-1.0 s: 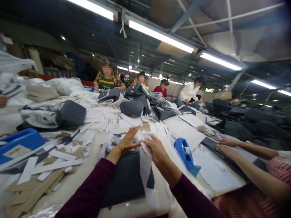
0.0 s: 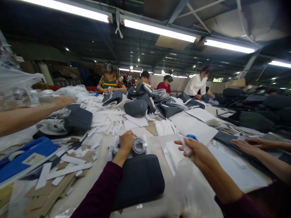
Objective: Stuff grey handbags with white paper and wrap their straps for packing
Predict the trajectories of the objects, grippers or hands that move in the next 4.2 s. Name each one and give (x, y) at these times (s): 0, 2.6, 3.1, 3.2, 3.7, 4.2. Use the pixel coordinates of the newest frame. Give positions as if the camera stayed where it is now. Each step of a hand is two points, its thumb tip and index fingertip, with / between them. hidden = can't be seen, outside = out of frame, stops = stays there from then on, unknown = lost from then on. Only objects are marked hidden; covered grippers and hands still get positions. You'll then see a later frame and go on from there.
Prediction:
long translucent white wrapping strip: (183, 159) hidden outside outside outside hidden
left hand: (131, 135)/(133, 135) (121, 134)/(121, 132) (125, 136)/(125, 132) (127, 137)/(128, 134) (127, 140)/(130, 135) (127, 139)/(129, 140)

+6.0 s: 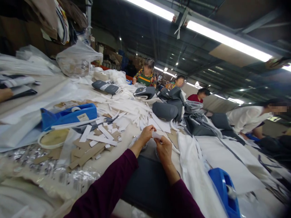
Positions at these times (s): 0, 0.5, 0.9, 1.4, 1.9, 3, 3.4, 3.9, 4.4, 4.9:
long translucent white wrapping strip: (156, 136) (145, 159) (146, 170) (149, 163) (152, 163) (150, 168) (150, 168) (151, 166) (151, 164) (151, 168)
right hand: (156, 138)/(154, 138) (151, 154)/(147, 157) (147, 172)/(143, 171) (139, 205)/(141, 186) (155, 214)/(149, 196) outside outside unknown

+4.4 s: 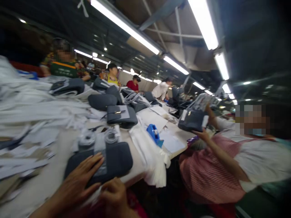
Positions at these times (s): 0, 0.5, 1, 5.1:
long translucent white wrapping strip: (100, 151) (97, 156) (95, 155) (103, 155)
left hand: (98, 183)/(105, 162) (96, 176)/(106, 167) (96, 174)/(105, 165) (95, 184)/(108, 175)
right hand: (101, 192)/(100, 200) (104, 197)/(98, 205) (104, 191)/(99, 200) (172, 149)/(169, 152)

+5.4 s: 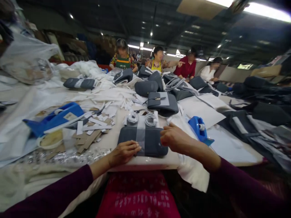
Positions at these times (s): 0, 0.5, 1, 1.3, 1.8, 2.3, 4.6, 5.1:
grey handbag with coiled straps: (143, 141) (144, 141) (144, 140) (142, 140) (143, 141) (142, 143) hidden (131, 140)
long translucent white wrapping strip: (141, 133) (139, 121) (139, 119) (143, 119) (142, 131) stops
left hand: (135, 152)/(142, 149) (134, 150)/(142, 146) (136, 153)/(141, 149) (136, 152)/(141, 151) (135, 153)/(142, 149) (131, 139)/(133, 138) unknown
right hand: (166, 141)/(167, 146) (138, 139)/(140, 141) (133, 139)/(135, 141) (132, 140)/(131, 143) (151, 117)/(150, 114) (158, 129)/(160, 127) unknown

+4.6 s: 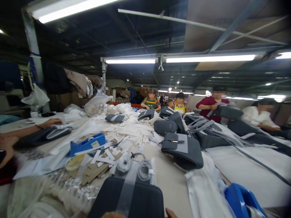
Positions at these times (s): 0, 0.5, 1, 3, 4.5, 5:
grey handbag with coiled straps: hidden (136, 190) (136, 190) (136, 190) (136, 166) (133, 179)
curved white foam padding piece: hidden hidden hidden (146, 136) (153, 139) (153, 139)

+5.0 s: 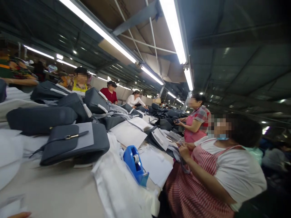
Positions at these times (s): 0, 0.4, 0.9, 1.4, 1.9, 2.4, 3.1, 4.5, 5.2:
curved white foam padding piece: (10, 154) (10, 154) (10, 154) (10, 154) (10, 154) (10, 154) outside outside outside

